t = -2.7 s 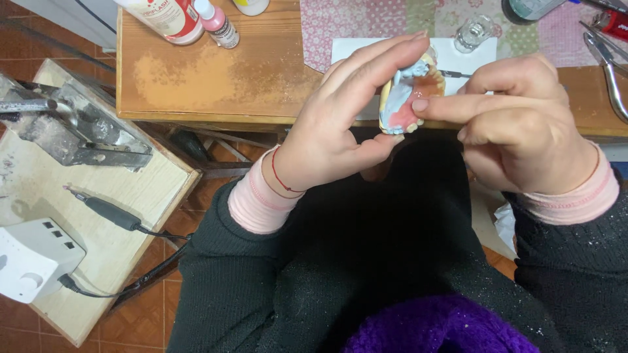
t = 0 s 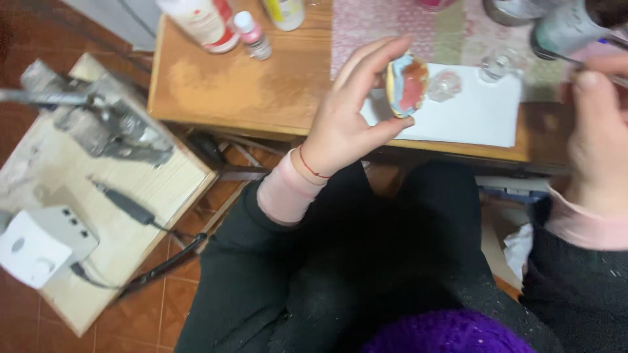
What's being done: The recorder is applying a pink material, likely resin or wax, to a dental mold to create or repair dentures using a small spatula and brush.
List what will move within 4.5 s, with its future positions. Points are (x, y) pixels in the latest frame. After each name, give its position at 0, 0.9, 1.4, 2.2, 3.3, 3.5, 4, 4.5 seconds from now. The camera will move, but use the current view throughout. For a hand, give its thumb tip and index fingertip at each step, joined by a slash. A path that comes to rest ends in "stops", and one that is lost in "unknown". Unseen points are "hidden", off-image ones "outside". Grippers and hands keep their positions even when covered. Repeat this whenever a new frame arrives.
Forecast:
dental mold with pink denture: (407, 85) (421, 104) (429, 113) (428, 112) (423, 107) stops
double-ended metal spatula: hidden (589, 139) (545, 150) (535, 156) (502, 216) (493, 218) (496, 212) (496, 209)
left hand: (403, 122)/(400, 50) (422, 130)/(418, 70) (431, 137)/(426, 83) (426, 134)/(424, 84) (418, 128)/(417, 80) stops

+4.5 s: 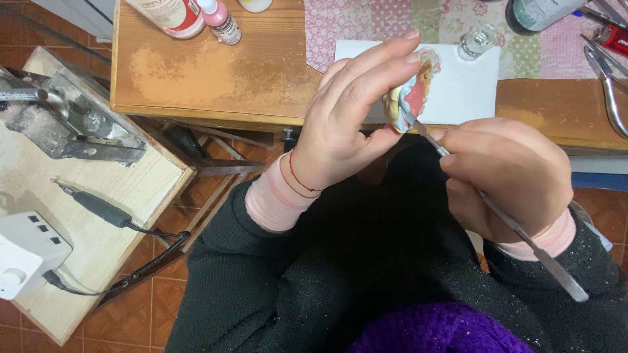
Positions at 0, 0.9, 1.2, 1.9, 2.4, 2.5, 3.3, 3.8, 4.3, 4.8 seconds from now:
dental mold with pink denture: (408, 96) (407, 96) (402, 91) (401, 97) (397, 97) (396, 96) (401, 95) (403, 96) (379, 88) (387, 90)
double-ended metal spatula: (490, 203) (493, 196) (505, 203) (485, 200) (480, 205) (485, 206) (498, 206) (500, 203) (588, 69) (586, 98)
left hand: (406, 118)/(403, 65) (404, 118)/(407, 63) (401, 117)/(389, 61) (406, 125)/(386, 68) (401, 134)/(377, 69) (403, 136)/(375, 69) (408, 139)/(379, 68) (407, 140)/(381, 68) (393, 129)/(361, 57) (399, 132)/(366, 58)
right hand: (450, 168)/(451, 159) (443, 156)/(449, 146) (462, 171)/(462, 160) (445, 191)/(450, 175) (447, 197)/(450, 178) (455, 193)/(458, 179) (458, 191)/(458, 181) (466, 195)/(467, 179) (557, 39)/(542, 45) (554, 81)/(538, 78)

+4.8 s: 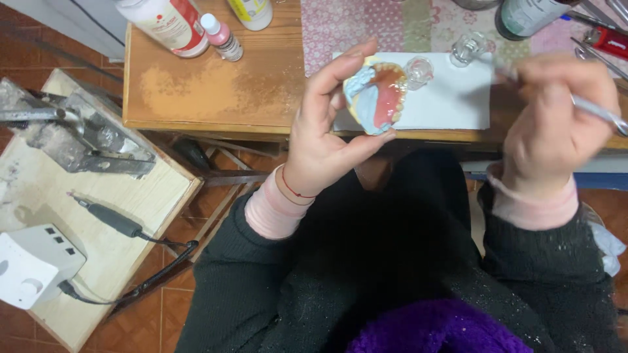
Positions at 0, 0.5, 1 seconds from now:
dental mold with pink denture: (376, 97) (389, 103) (390, 103)
double-ended metal spatula: (569, 98) (503, 146) (494, 142)
left hand: (390, 136)/(354, 69) (399, 148)/(372, 74) (399, 148)/(371, 76)
right hand: (538, 83)/(523, 81) (494, 150)/(475, 141) (491, 148)/(474, 137)

